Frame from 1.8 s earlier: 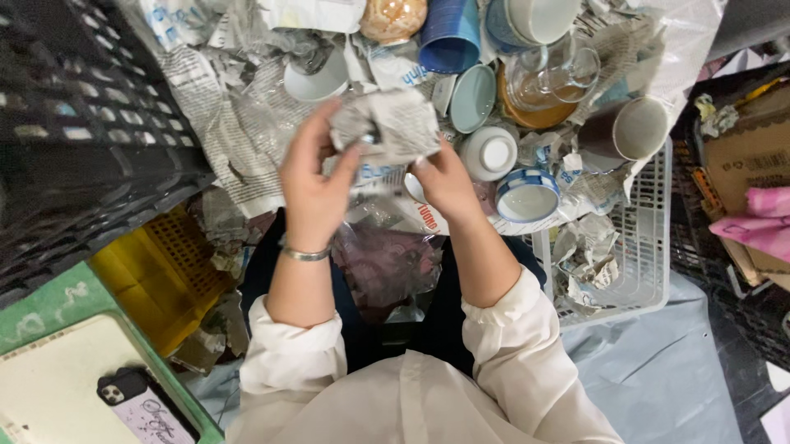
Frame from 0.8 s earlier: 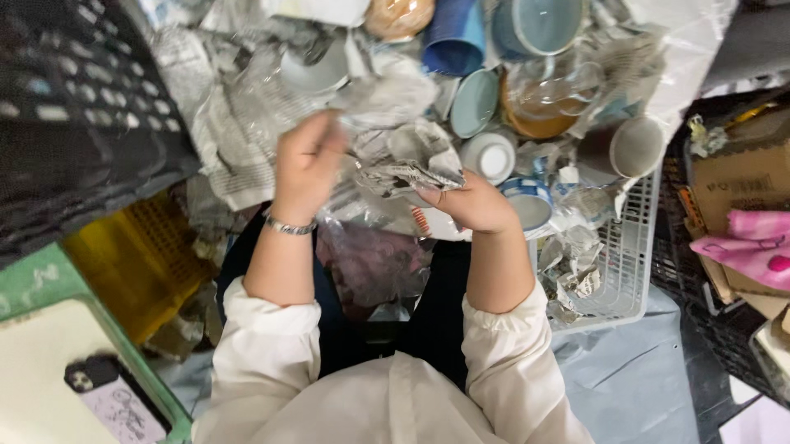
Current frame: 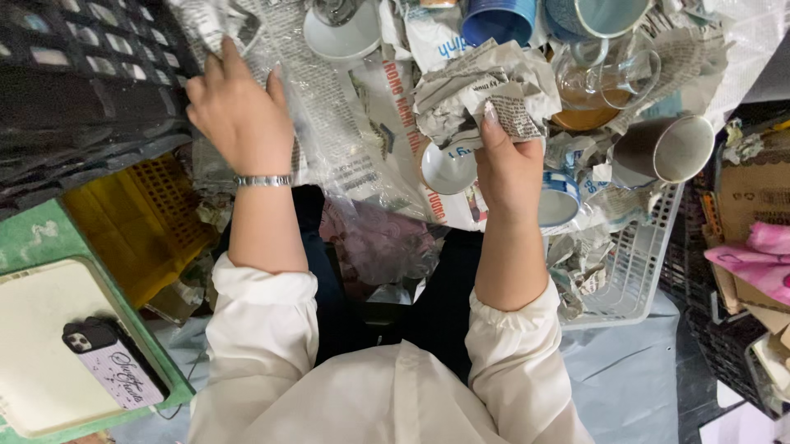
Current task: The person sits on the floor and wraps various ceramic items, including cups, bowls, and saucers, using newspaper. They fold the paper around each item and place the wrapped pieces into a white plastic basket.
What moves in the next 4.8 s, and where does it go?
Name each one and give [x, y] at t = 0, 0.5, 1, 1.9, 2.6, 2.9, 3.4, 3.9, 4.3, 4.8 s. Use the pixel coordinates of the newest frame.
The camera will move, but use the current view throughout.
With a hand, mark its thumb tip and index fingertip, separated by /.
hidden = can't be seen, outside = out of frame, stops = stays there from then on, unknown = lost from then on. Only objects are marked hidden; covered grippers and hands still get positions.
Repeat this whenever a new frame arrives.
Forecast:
crumpled newspaper wad: [484, 96] [483, 147] [459, 130] [460, 121] [413, 128] [420, 125] [422, 120] [419, 129] [426, 139] hidden
loose newspaper sheet: [235, 55] [446, 63] [385, 74] outside [350, 101] [324, 45] [348, 106] outside outside outside
left hand: [274, 76]/[225, 45] [417, 139]/[393, 56] [365, 96]/[364, 78] [425, 164]/[414, 49] [289, 76]/[284, 96] [296, 54]/[257, 31] [292, 73]/[307, 70] [283, 43]/[129, 3] [353, 68]/[340, 52] [360, 61]/[310, 5]
right hand: [491, 124]/[497, 94] [490, 150]/[486, 97] [454, 140]/[458, 110] [475, 119]/[464, 96] [423, 127]/[426, 97] [428, 119]/[428, 94] [435, 112]/[434, 93] [427, 118]/[426, 97] [435, 140]/[445, 101] [580, 38]/outside

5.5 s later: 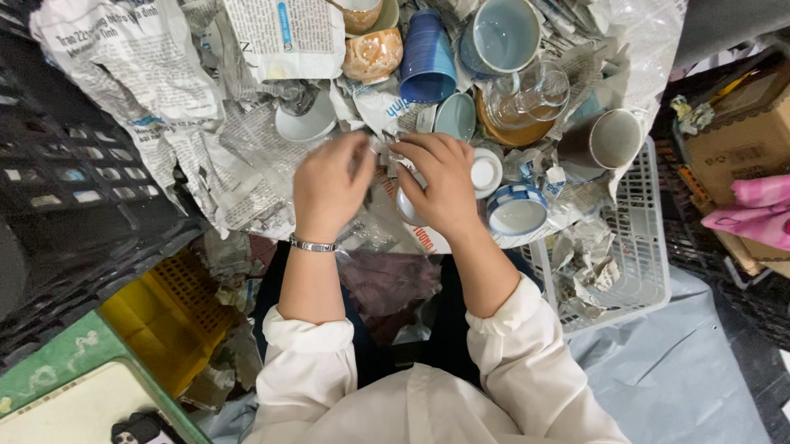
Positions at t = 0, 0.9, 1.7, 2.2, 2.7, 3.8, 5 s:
newspaper sheet with blue headline: hidden outside [377, 155] [407, 158] [436, 147] [400, 155] [156, 170]
left hand: [367, 151]/[358, 145] [396, 182]/[380, 150] [321, 158]/[367, 127] [346, 169]/[376, 146] [378, 161]/[385, 116] [333, 169]/[333, 126] [138, 243]/[125, 222]
right hand: [399, 172]/[394, 149] outside [410, 199]/[406, 198] [430, 174]/[461, 120] [495, 150]/[476, 142] [434, 309]/[439, 263] [357, 208]/[356, 162]

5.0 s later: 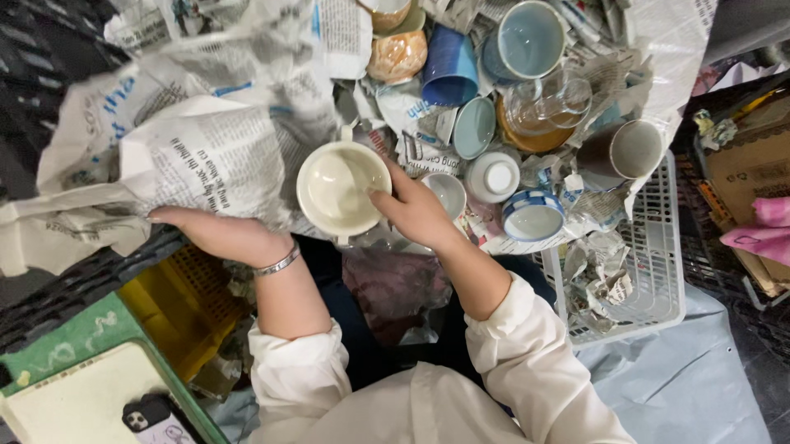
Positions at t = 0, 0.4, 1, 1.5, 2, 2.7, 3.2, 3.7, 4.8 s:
newspaper sheet with blue headline: [185, 148] [187, 164] [184, 169] [291, 184] [428, 328] [454, 339] [443, 370] [460, 308] [458, 322]
cream two-handled bowl: [343, 187] [337, 202] [343, 192] [339, 182] [335, 172] [335, 172] [335, 172] [335, 172] hidden
left hand: [165, 216]/[153, 196] [192, 228]/[167, 226] [210, 218]/[169, 223] [241, 278]/[251, 229] [430, 354]/[469, 317] [444, 309]/[468, 296] [394, 369]/[414, 354] [413, 427]/[394, 405] [399, 344]/[360, 301]
right hand: [375, 196]/[377, 152] [368, 198]/[367, 159] [359, 197]/[375, 141] [453, 281]/[544, 200] [461, 431]/[491, 366] outside [504, 389]/[499, 366] [512, 331]/[510, 325] [515, 316]/[511, 305]

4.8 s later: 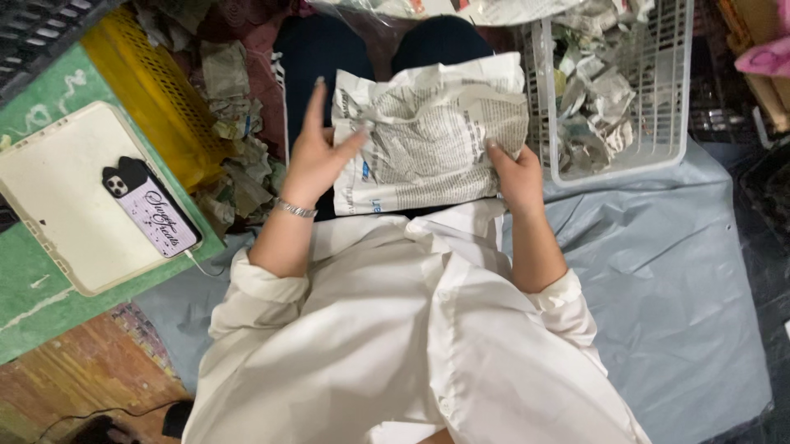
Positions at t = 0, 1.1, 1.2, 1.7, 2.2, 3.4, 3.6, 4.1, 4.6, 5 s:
newspaper sheet with blue headline: [428, 136] [428, 138] [433, 137] [437, 133] [420, 136] [430, 142] [442, 131] [431, 130] [448, 143] [452, 159]
left hand: [361, 136]/[324, 86] [464, 193]/[460, 119] [463, 190]/[457, 119] [455, 166]/[448, 105] [434, 147]/[409, 92] [445, 198]/[464, 158] [471, 178]/[481, 131] [424, 177]/[434, 145] [354, 159]/[398, 156] [384, 176]/[400, 174]
right hand: [492, 145]/[490, 138] [520, 153]/[516, 154] [544, 150]/[544, 150] [421, 142]/[416, 111] [458, 125]/[454, 92] [508, 164]/[514, 141] [476, 214]/[465, 193] [453, 227]/[444, 186] [497, 207]/[484, 200] [479, 217]/[473, 183]

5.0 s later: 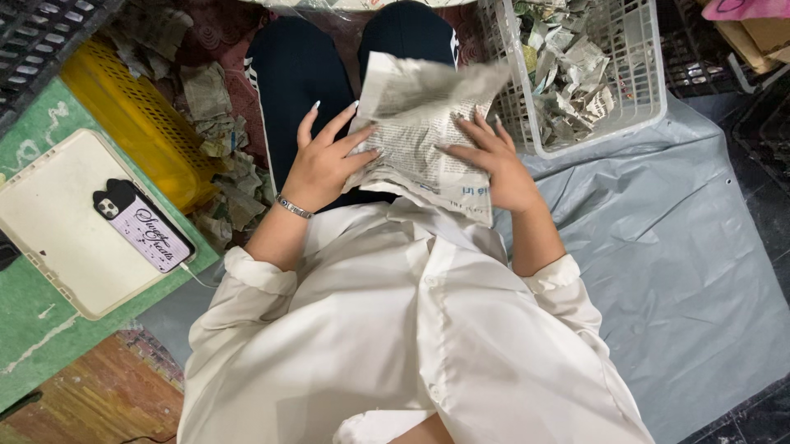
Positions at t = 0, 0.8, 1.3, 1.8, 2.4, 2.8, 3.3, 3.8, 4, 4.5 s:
newspaper sheet with blue headline: [426, 133] [421, 152] [390, 108] [399, 98] [417, 107] [406, 108] [419, 116] [430, 125] stops
left hand: [363, 159]/[377, 155] [369, 168]/[380, 160] [379, 167]/[389, 145] [417, 174]/[416, 150] [415, 166]/[437, 154] [419, 179]/[442, 159] [421, 186]/[448, 178] [401, 171]/[424, 167] [384, 167]/[409, 159] [376, 159]/[395, 159]
right hand: [463, 188]/[452, 155] [479, 165]/[460, 151] [493, 164]/[480, 125] [385, 267]/[345, 244] [440, 123]/[432, 87] [457, 130]/[466, 97] [428, 75]/[419, 35] [480, 120]/[466, 90] [484, 153]/[461, 133] [474, 169]/[462, 149]

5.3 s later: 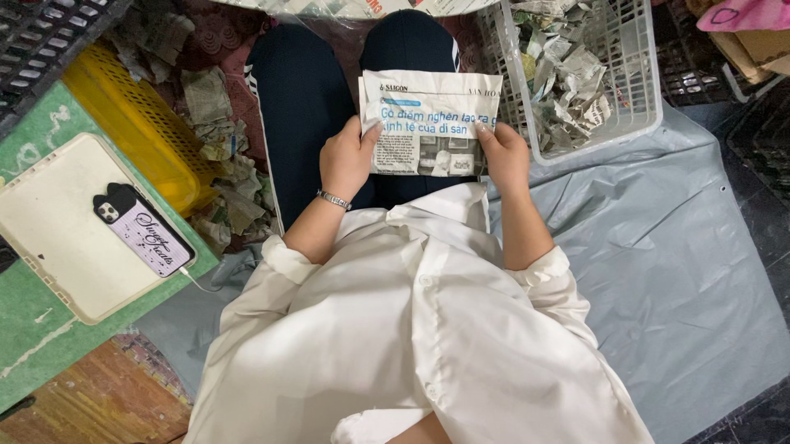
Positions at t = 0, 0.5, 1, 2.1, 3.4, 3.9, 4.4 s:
newspaper sheet with blue headline: [430, 123] [419, 120] [427, 128] [439, 125] [410, 137] stops
left hand: [381, 125]/[369, 137] [450, 154]/[454, 112] [450, 156]/[434, 97] [436, 151]/[401, 95] [384, 129]/[359, 83] [421, 148]/[415, 105] [431, 160]/[416, 100]
right hand: [479, 128]/[477, 130] [474, 128]/[484, 124] [471, 131]/[476, 130] [457, 153]/[456, 144] [400, 200]/[392, 174] [404, 195]/[399, 175] [457, 167]/[435, 150]

